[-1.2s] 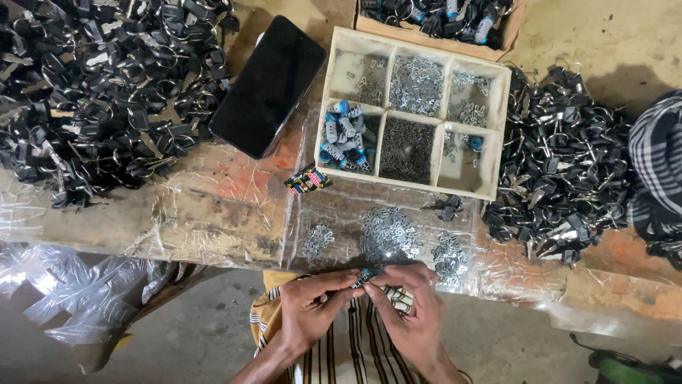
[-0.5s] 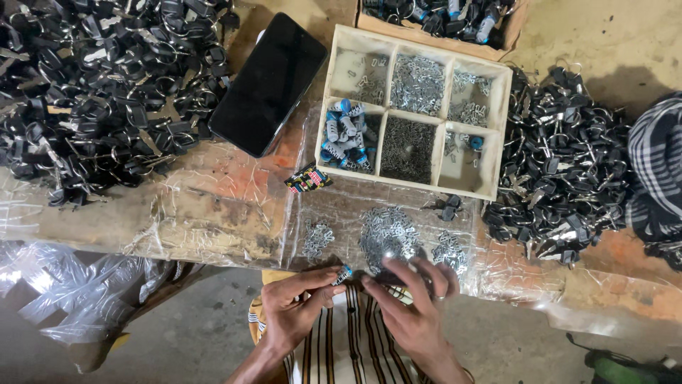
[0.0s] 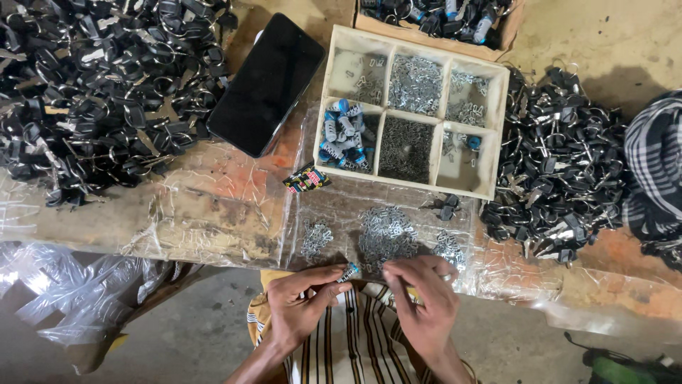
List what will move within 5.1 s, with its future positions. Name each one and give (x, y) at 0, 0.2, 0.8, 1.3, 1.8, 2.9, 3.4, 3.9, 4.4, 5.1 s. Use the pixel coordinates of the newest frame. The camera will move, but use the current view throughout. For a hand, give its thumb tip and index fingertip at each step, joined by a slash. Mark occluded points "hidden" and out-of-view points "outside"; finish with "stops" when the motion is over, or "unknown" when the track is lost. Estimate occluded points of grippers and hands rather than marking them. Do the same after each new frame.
grey lock cylinder with blue cap: (347, 273) (350, 271) (355, 271) (302, 263) (356, 269) (345, 279) (345, 278) (349, 273) (355, 269) (368, 296)
left hand: (338, 283)/(338, 271) (341, 284)/(339, 270) (346, 284)/(345, 272) (299, 279)/(293, 268) (351, 282)/(344, 269) (335, 291)/(334, 277) (334, 289)/(333, 277) (343, 285)/(338, 271) (350, 284)/(342, 271) (367, 301)/(369, 284)
right hand: (387, 271)/(390, 266) (369, 281)/(370, 274) (361, 285)/(372, 271) (337, 281)/(333, 262) (384, 276)/(379, 262) (402, 300)/(426, 268) (408, 296)/(431, 264) (408, 291)/(409, 280) (362, 281)/(381, 263) (407, 248)/(413, 234)

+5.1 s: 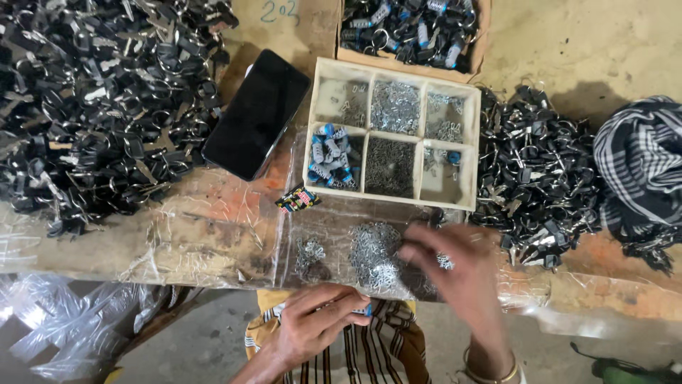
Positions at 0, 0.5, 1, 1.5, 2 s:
grey lock cylinder with blue cap: (361, 310) (353, 292) (350, 292) outside hidden
black-headed keys on a ring: (436, 219) (430, 278) (392, 294) outside hidden
left hand: (361, 316)/(361, 298) (346, 292)/(352, 279) (353, 298)/(344, 284) (338, 288)/(325, 275) (310, 245)/(310, 233)
right hand: (397, 261)/(402, 247) (412, 278)/(414, 267) (363, 296)/(360, 285) outside (494, 205)/(498, 189)

